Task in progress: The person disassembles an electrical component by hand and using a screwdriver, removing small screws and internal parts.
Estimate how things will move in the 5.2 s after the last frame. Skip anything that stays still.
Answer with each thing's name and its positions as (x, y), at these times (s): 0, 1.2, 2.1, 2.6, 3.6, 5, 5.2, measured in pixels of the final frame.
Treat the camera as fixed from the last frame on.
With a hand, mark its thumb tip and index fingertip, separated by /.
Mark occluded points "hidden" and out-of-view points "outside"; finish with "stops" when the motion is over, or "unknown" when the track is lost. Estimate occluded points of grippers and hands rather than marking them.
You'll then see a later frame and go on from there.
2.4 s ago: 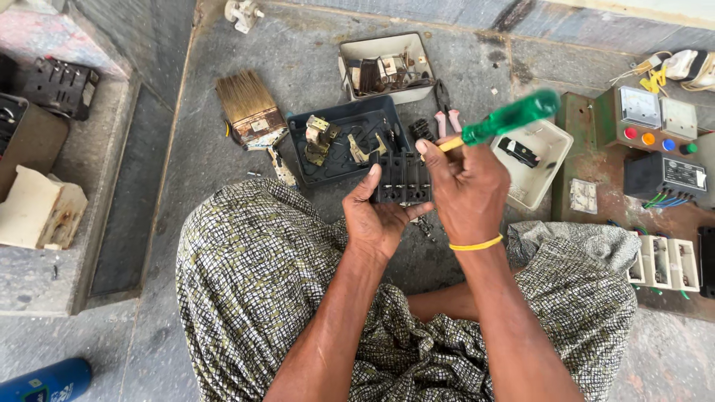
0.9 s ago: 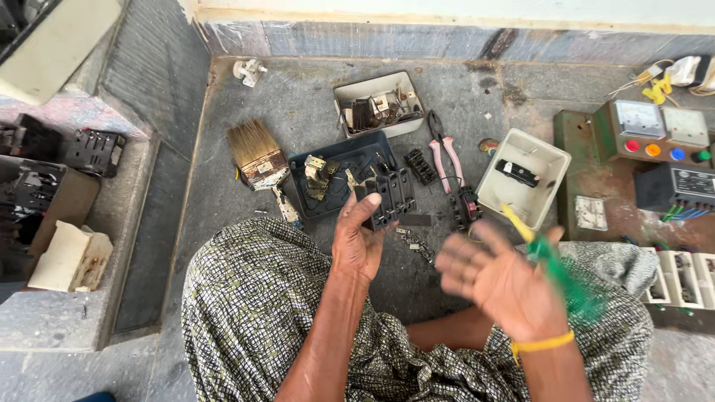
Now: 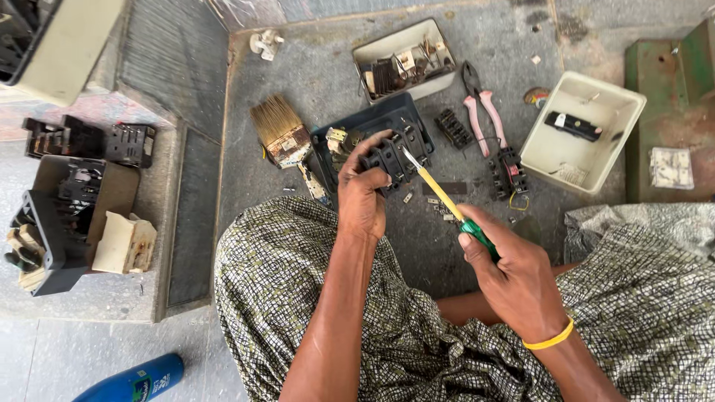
green-handled screwdriver with yellow shaft: (459, 217) (471, 224) (455, 219) (454, 228) (448, 261) stops
black slotted contactor block: (395, 157) (402, 164) (397, 168) (394, 181) (358, 164) (446, 192) (449, 191)
left hand: (387, 180)/(386, 135) (398, 187)/(405, 153) (392, 158)/(391, 153) (396, 174)/(390, 167) (329, 167)/(335, 161) (446, 229)/(449, 185) (448, 231)/(455, 190)
right hand: (463, 240)/(464, 209) (477, 244)/(494, 238) (460, 240)/(475, 228) (458, 244)/(469, 243) (408, 197)/(403, 186) (481, 201)/(478, 189) (481, 203)/(487, 181)

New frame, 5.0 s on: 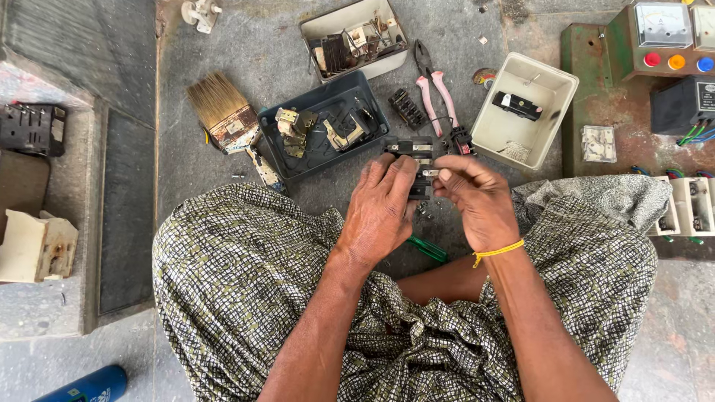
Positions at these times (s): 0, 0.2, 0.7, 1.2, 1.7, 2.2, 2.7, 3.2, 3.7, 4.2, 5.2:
black slotted contactor block: (410, 168) (413, 166) (422, 164) (422, 163) (419, 164) (407, 182) (363, 155) (355, 155) (361, 156) (362, 156) (387, 170)
left hand: (412, 205)/(412, 160) (414, 207)/(419, 165) (414, 207)/(431, 178) (414, 205)/(432, 178) (421, 205)/(426, 173) (395, 172)/(399, 168) (330, 148)/(344, 147) (326, 150)/(336, 149) (334, 150)/(341, 147) (336, 150)/(345, 148) (362, 154)/(382, 157)
right hand: (444, 175)/(440, 164) (444, 178)/(449, 156) (451, 178)/(450, 147) (445, 178)/(451, 149) (453, 173)/(449, 157) (426, 189)/(423, 173) (454, 186)/(447, 179) (424, 188)/(424, 180) (418, 187)/(415, 182) (413, 189)/(411, 184) (389, 160)/(387, 148)

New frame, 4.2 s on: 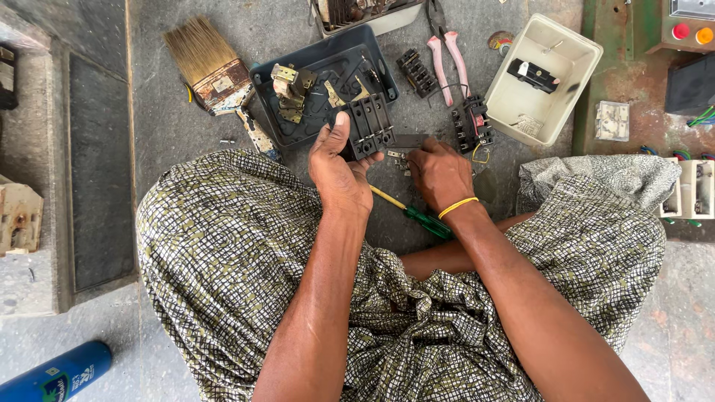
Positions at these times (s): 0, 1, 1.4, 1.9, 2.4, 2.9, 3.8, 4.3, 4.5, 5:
black slotted contactor block: (366, 125) (397, 143) (398, 143) (364, 121) (361, 117) (368, 119) (368, 117) (372, 119) (372, 118) (385, 129)
left hand: (338, 116)/(346, 115) (370, 123)/(391, 128) (369, 122)/(392, 124) (322, 110)/(344, 108) (317, 115)/(330, 106) (325, 115)/(344, 110) (326, 113)/(344, 106) (327, 114)/(345, 105) (325, 113)/(347, 105) (354, 113)/(372, 111)
right hand: (412, 164)/(410, 159) (407, 132)/(406, 118) (410, 125)/(409, 111) (436, 151)/(429, 139) (418, 172)/(404, 156) (412, 165)/(406, 157) (410, 162)/(408, 155) (403, 159)/(408, 160) (404, 156)/(407, 152) (393, 110)/(393, 98)

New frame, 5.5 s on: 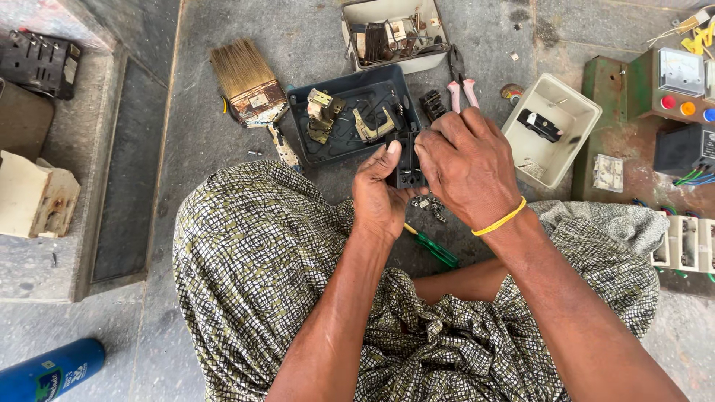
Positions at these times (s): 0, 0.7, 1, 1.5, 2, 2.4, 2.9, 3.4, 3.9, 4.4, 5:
left hand: (392, 141)/(407, 144) (390, 142)/(409, 142) (391, 142)/(411, 144) (391, 142)/(410, 145) (387, 143)/(404, 145) (370, 142)/(386, 142) (371, 143)/(385, 141) (374, 140)/(390, 140) (382, 143)/(397, 144) (381, 143)/(397, 144) (389, 145)/(400, 149)
right hand: (422, 153)/(423, 140) (426, 144)/(423, 132) (423, 141)/(423, 132) (424, 143)/(426, 134) (477, 137)/(470, 130) (449, 200)/(447, 195) (430, 193)/(430, 188) (458, 180)/(454, 172) (462, 188)/(460, 175) (449, 191)/(454, 182) (457, 169)/(460, 157)

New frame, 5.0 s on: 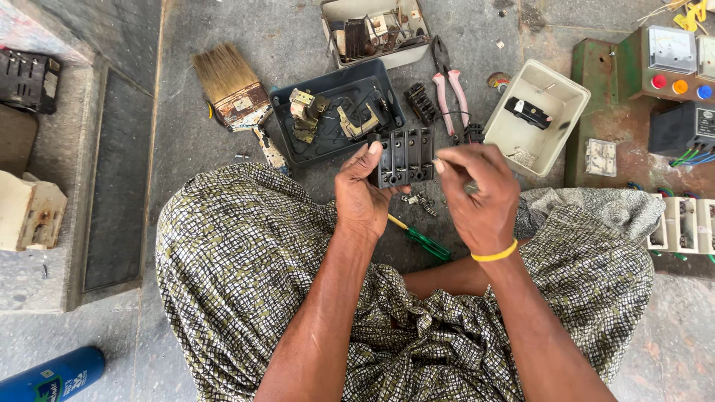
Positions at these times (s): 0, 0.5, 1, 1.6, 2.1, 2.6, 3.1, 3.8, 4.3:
green-handled screwdriver with yellow shaft: (412, 231) (412, 231) (412, 231) (412, 231) (412, 231) (412, 231) (408, 228) (509, 171) (468, 174)
black slotted contactor block: (404, 157) (402, 163) (404, 163) (403, 163) (403, 164) (404, 157) (393, 150) (383, 144) (380, 145)
left hand: (372, 142)/(385, 145) (381, 146)/(395, 144) (382, 146)/(395, 146) (382, 145)/(395, 146) (382, 144)/(395, 148) (373, 142)/(388, 144) (357, 139)/(374, 138) (354, 133)/(369, 132) (357, 134)/(368, 134)
right hand: (440, 164)/(443, 151) (410, 151)/(409, 136) (411, 149)/(410, 136) (410, 154)/(410, 138) (409, 151)/(411, 140) (450, 151)/(448, 141) (423, 238)/(419, 222) (542, 187)/(566, 177) (495, 192)/(515, 186)

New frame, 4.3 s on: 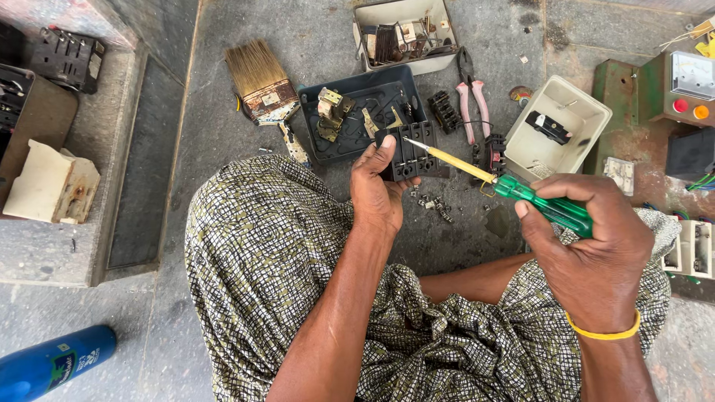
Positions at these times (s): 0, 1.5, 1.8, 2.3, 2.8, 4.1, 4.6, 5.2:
green-handled screwdriver with yellow shaft: (498, 183) (503, 186) (520, 174) (539, 161) (534, 163) (544, 165) (552, 160) (557, 164)
black slotted contactor block: (408, 152) (410, 157) (421, 159) (429, 165) (428, 166) (425, 167) stops
left hand: (386, 139)/(396, 140) (393, 141)/(399, 142) (397, 141)/(407, 144) (404, 145)/(414, 150) (404, 144)/(412, 152) (402, 146)/(410, 153) (399, 146)/(410, 152) (399, 145)/(404, 146)
right hand: (524, 203)/(544, 197) (523, 209)/(534, 200) (553, 192)/(554, 186) (582, 178)/(572, 164) (575, 182)/(573, 171) (549, 174)/(588, 143) (539, 152)/(577, 135) (537, 166)/(563, 143)

